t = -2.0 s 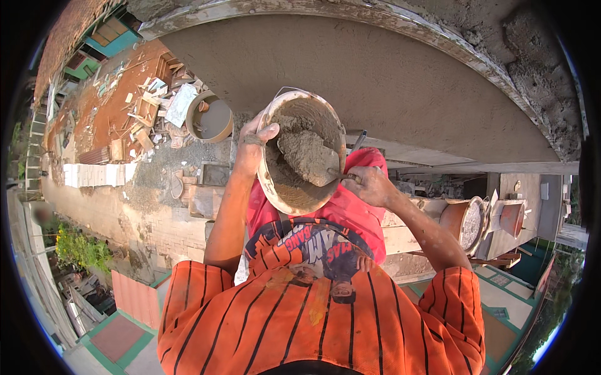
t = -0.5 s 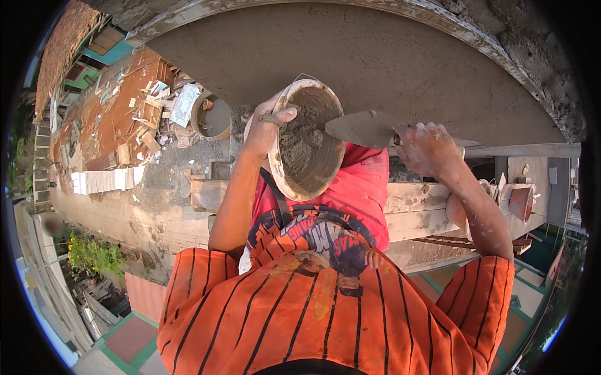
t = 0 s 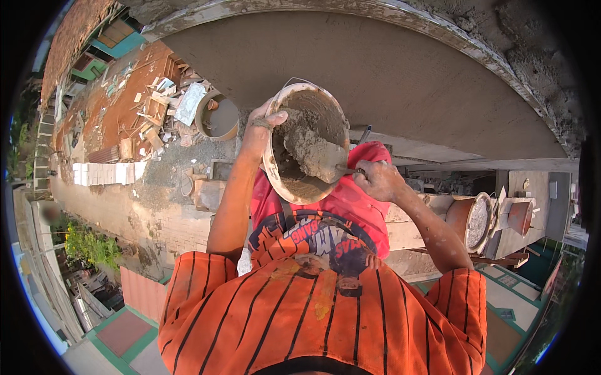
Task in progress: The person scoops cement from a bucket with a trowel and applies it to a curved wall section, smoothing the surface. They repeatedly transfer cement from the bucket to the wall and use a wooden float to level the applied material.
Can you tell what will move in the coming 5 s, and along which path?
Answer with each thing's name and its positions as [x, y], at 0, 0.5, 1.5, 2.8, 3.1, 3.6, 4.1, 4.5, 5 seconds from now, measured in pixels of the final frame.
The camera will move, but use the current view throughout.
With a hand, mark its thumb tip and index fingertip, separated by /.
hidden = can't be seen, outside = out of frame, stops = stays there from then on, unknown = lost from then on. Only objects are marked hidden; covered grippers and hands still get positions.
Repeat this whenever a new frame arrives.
pale cement-stained bucket: [304, 143] [299, 147] [311, 147] [296, 119] [307, 145] [291, 141] stops
wooden-handled steel trowel: [331, 164] [358, 137] [409, 145] [292, 239] outside outside outside outside outside
left hand: [287, 119]/[294, 100] [274, 117]/[282, 98] [294, 118]/[301, 99] [269, 120]/[275, 101] [275, 124]/[282, 104] [257, 120]/[264, 98] [267, 123]/[276, 99] stops
right hand: [357, 180]/[361, 180] [405, 160]/[407, 139] [450, 166]/[453, 159] [404, 214]/[389, 182] outside outside outside outside outside

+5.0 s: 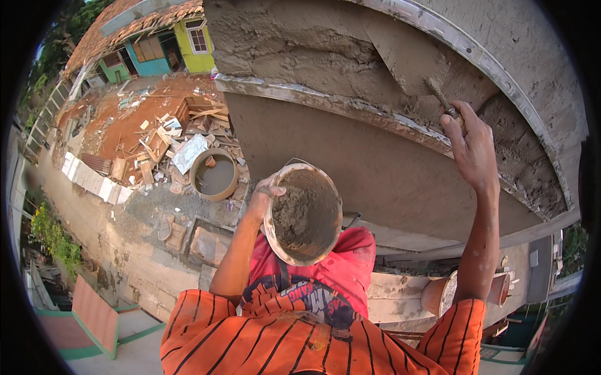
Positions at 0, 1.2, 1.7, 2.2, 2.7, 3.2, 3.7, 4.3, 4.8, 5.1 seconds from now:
pale cement-stained bucket: [302, 214] [298, 206] [298, 205] [309, 214] [315, 219] [296, 212] [291, 211] [292, 210] [330, 226] [332, 226]
wooden-handled steel trowel: [420, 69] [370, 90] [377, 87] [372, 196] [308, 242] [338, 219] [418, 333] [455, 177] [324, 237] [348, 211]
left hand: [283, 190]/[293, 173] [272, 185]/[281, 170] [268, 187]/[279, 167] [289, 193]/[300, 173] [309, 211]/[322, 182] [266, 192]/[276, 171] [255, 195]/[262, 177] [255, 194]/[261, 176] [323, 217]/[336, 191] [329, 221]/[343, 194]
right hand: [446, 117]/[452, 109] [404, 145]/[410, 128] [412, 125]/[419, 109] [402, 215]/[409, 205] [325, 257]/[330, 257] [371, 240]/[371, 227] [445, 288]/[432, 280] [485, 200]/[478, 195] [341, 250]/[340, 238] [354, 239]/[356, 227]

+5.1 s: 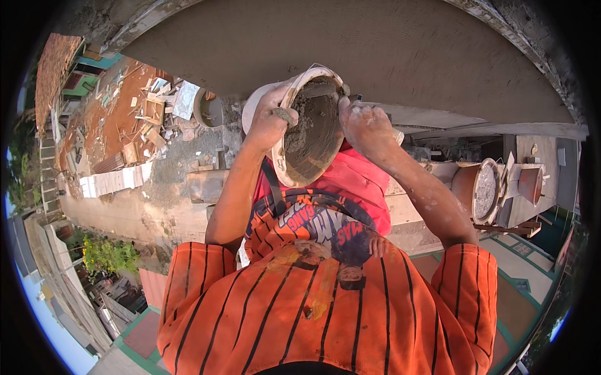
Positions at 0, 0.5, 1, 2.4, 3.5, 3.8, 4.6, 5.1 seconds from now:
pale cement-stained bucket: [302, 125] [302, 128] [285, 119] [295, 119] [293, 124] [286, 119] [258, 111] [290, 115]
wooden-handled steel trowel: [329, 98] [325, 149] [309, 137] [398, 108] [300, 156] [298, 142] [554, 207] outside
left hand: [294, 120]/[306, 81] [303, 124]/[312, 84] [254, 113]/[257, 78] [258, 108]/[270, 78] [271, 120]/[283, 81] [252, 111]/[261, 78] [231, 102]/[246, 76] [232, 110]/[247, 83]
right hand: [346, 131]/[345, 115] [345, 164]/[351, 160] [341, 155]/[343, 144] [446, 140]/[440, 121] [314, 183]/[314, 181] [316, 179]/[314, 177] [500, 96]/[546, 115] outside

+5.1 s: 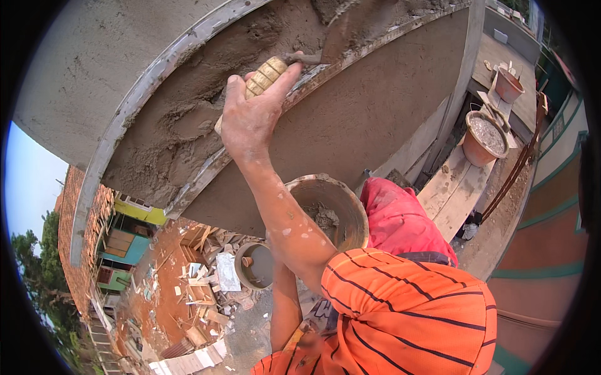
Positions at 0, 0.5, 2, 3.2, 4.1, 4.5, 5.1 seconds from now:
pale cement-stained bucket: [327, 214] [306, 226] [300, 222] [309, 218] [315, 222] [318, 217] [319, 210]
wooden-handled steel trowel: [315, 56] [289, 198] [332, 121] [350, 35] [332, 67] [323, 11] outside
left hand: [287, 236]/[284, 213] [273, 236]/[271, 213] [281, 223]/[280, 199] [275, 225]/[273, 201] [289, 241]/[282, 214] [293, 235]/[285, 210] [290, 226]/[281, 203]
right hand: [234, 101]/[286, 84] [331, 236]/[321, 224] [335, 196]/[319, 147] [365, 73]/[344, 72] [374, 86]/[371, 71] [361, 25]/[359, 14] [391, 2]/[397, 5]

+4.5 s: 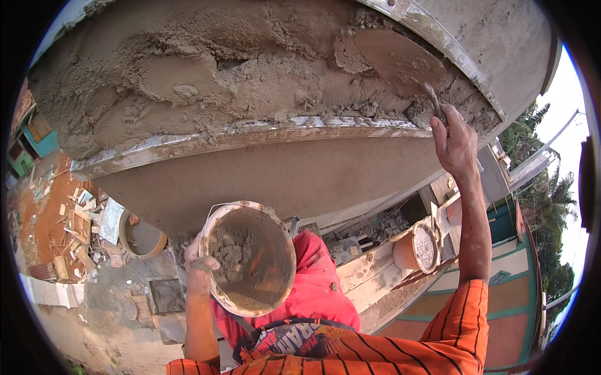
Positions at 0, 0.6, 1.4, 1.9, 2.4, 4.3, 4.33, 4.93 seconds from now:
pale cement-stained bucket: [247, 259] [252, 251] [250, 251] [262, 256] [273, 260] [283, 251] [283, 251] [290, 258]
wooden-handled steel trowel: [413, 75] [444, 90] [469, 114] [277, 238] [271, 248] [337, 296] [333, 291] [295, 263]
left hand: [212, 266]/[214, 228] [214, 255]/[214, 219] [213, 251]/[210, 221] [235, 231]/[237, 216] [261, 233]/[267, 215] [268, 233]/[275, 210] [267, 233]/[273, 211] [294, 254]/[298, 222]
right hand: [432, 120]/[438, 108] [465, 120]/[461, 122] [477, 139]/[470, 142] [301, 273]/[299, 260] [299, 272]/[295, 258] [361, 300]/[362, 309] [357, 298]/[358, 308] [305, 284]/[309, 277]

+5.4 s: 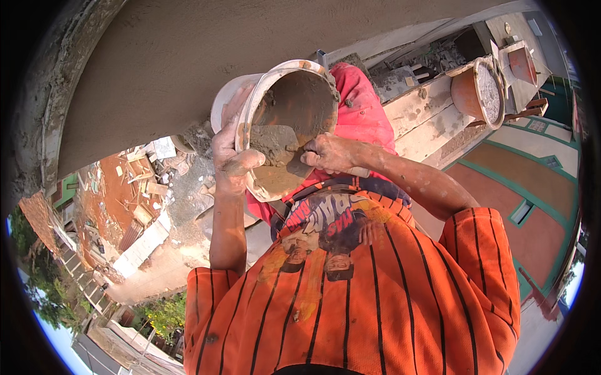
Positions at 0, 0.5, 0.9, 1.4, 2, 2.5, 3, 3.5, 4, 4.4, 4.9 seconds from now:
pale cement-stained bucket: [282, 128] [239, 107] [232, 109] [228, 122] [194, 154] [160, 233] [171, 241] hidden hidden hidden hidden
wooden-handled steel trowel: [289, 150] [266, 119] [429, 42] hidden [133, 175] [188, 116] [269, 108] [498, 120] [458, 108] [440, 125] [402, 168]
orange bucket of cement: [478, 93] [478, 93] [478, 93] [478, 93] [478, 93] [478, 93] [478, 93] [478, 93] [478, 95] [468, 105] [447, 122]
left hand: [265, 155]/[255, 100] [198, 151]/[186, 106] [197, 144]/[191, 97] [210, 153]/[203, 112] [181, 187]/[173, 145] [171, 260]/[156, 257] [174, 235]/[172, 230] [256, 107]/[252, 96] [319, 90]/[316, 79] [379, 97]/[379, 87] [422, 116]/[415, 106]
right hand: [305, 157]/[317, 161] [305, 155]/[302, 166] [368, 159]/[371, 52] unknown

